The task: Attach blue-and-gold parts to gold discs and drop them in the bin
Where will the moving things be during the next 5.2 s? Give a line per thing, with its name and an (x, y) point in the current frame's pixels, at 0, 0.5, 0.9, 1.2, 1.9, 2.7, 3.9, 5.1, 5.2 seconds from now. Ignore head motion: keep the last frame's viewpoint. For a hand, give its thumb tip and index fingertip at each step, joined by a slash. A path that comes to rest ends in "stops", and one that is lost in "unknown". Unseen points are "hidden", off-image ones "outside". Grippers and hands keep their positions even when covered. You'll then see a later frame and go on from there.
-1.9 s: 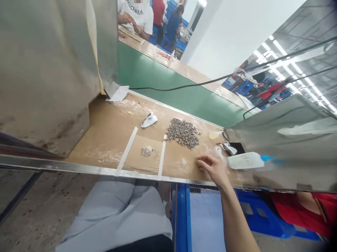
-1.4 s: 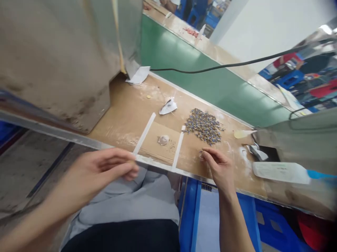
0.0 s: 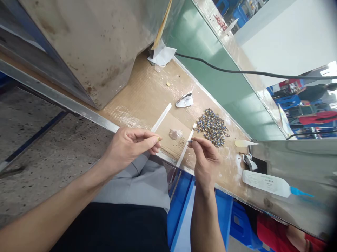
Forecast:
small gold disc: (160, 139) (158, 132) (156, 133) (153, 130) (155, 130) (169, 147) (170, 151) (176, 154) (177, 154)
small blue-and-gold part: (190, 143) (181, 135) (180, 135) (184, 134) (183, 136) (176, 149) (175, 151) (175, 156) (176, 158)
left hand: (161, 139)/(162, 142) (159, 135)/(161, 135) (159, 135)/(161, 131) (158, 133)/(160, 128) (159, 132)/(161, 127) (173, 152)/(173, 145) (175, 156)/(177, 148) (174, 157)/(176, 151) (173, 157)/(177, 151)
right hand: (195, 143)/(195, 139) (188, 137)/(184, 134) (186, 136)/(182, 134) (190, 136)/(185, 133) (190, 137)/(186, 135) (183, 152)/(183, 149) (181, 155)/(180, 151) (182, 162)/(180, 159) (181, 163)/(180, 159)

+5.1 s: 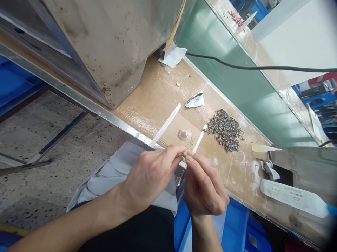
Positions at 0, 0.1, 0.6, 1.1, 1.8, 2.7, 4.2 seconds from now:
small gold disc: (185, 154) (185, 154) (186, 156) (188, 158) (203, 173) (221, 191) hidden
small blue-and-gold part: (183, 156) (184, 158) (183, 161) (189, 164) (203, 179) (219, 193) (211, 192)
left hand: (182, 157)/(185, 152) (181, 157)/(185, 152) (178, 159)/(186, 158) (182, 160)/(190, 157) (198, 174)/(198, 175) (223, 193)/(219, 193) (212, 202)/(201, 200)
right hand: (190, 164)/(189, 160) (190, 164)/(189, 160) (187, 171)/(187, 167) (194, 166)/(195, 160) (209, 177)/(209, 178) (220, 194)/(225, 191) (214, 191)/(213, 192)

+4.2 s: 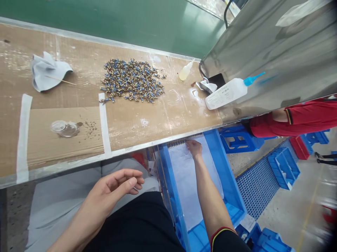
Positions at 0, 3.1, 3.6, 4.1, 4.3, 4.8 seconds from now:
small blue-and-gold part: hidden hidden hidden (60, 130) (17, 139) (17, 142)

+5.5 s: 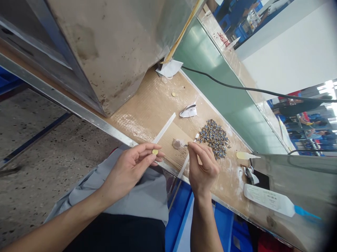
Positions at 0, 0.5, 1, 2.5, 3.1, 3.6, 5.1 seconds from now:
small gold disc: (155, 151) (156, 152) (170, 161) (176, 174) (180, 182) (204, 194) (224, 223)
small blue-and-gold part: (185, 146) (188, 145) (179, 164) (175, 179) (183, 190) (203, 199) (225, 227)
left hand: (158, 153)/(160, 148) (159, 154)/(161, 148) (176, 165)/(177, 157) (174, 178)/(184, 176) (175, 183)/(191, 166) (194, 192)/(198, 169) (225, 225)/(219, 227)
right hand: (193, 148)/(188, 144) (194, 147)/(191, 143) (186, 168)/(186, 165) (183, 187)/(178, 185) (185, 183)/(185, 182) (213, 203)/(215, 198) (222, 227)/(232, 229)

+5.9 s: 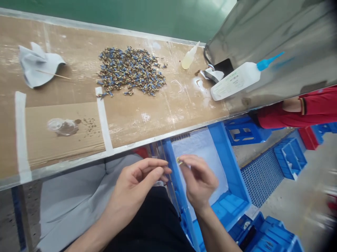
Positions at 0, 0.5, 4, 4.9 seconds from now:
small blue-and-gold part: (182, 163) (194, 136) hidden hidden
small blue-and-gold part: hidden hidden (101, 118) (8, 142)
left hand: (163, 167)/(166, 166) (134, 172)/(135, 170) unknown
right hand: (186, 162)/(188, 158) (196, 132)/(197, 133) (102, 117)/(105, 114) (25, 137)/outside

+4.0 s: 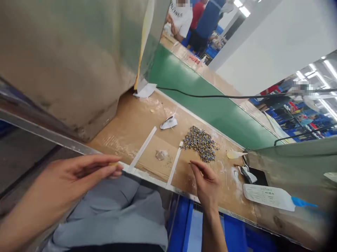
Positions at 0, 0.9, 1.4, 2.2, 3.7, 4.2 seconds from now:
small gold disc: hidden (140, 159) (140, 159) (149, 169) (152, 178) (151, 178)
small blue-and-gold part: (190, 163) (162, 154) (166, 153) (162, 170) (153, 177) (151, 182)
right hand: (193, 165)/(191, 162) (169, 156)/(163, 154) (171, 153)/(167, 151) (168, 172)/(166, 169) (163, 183)/(155, 179) (161, 186)/(152, 184)

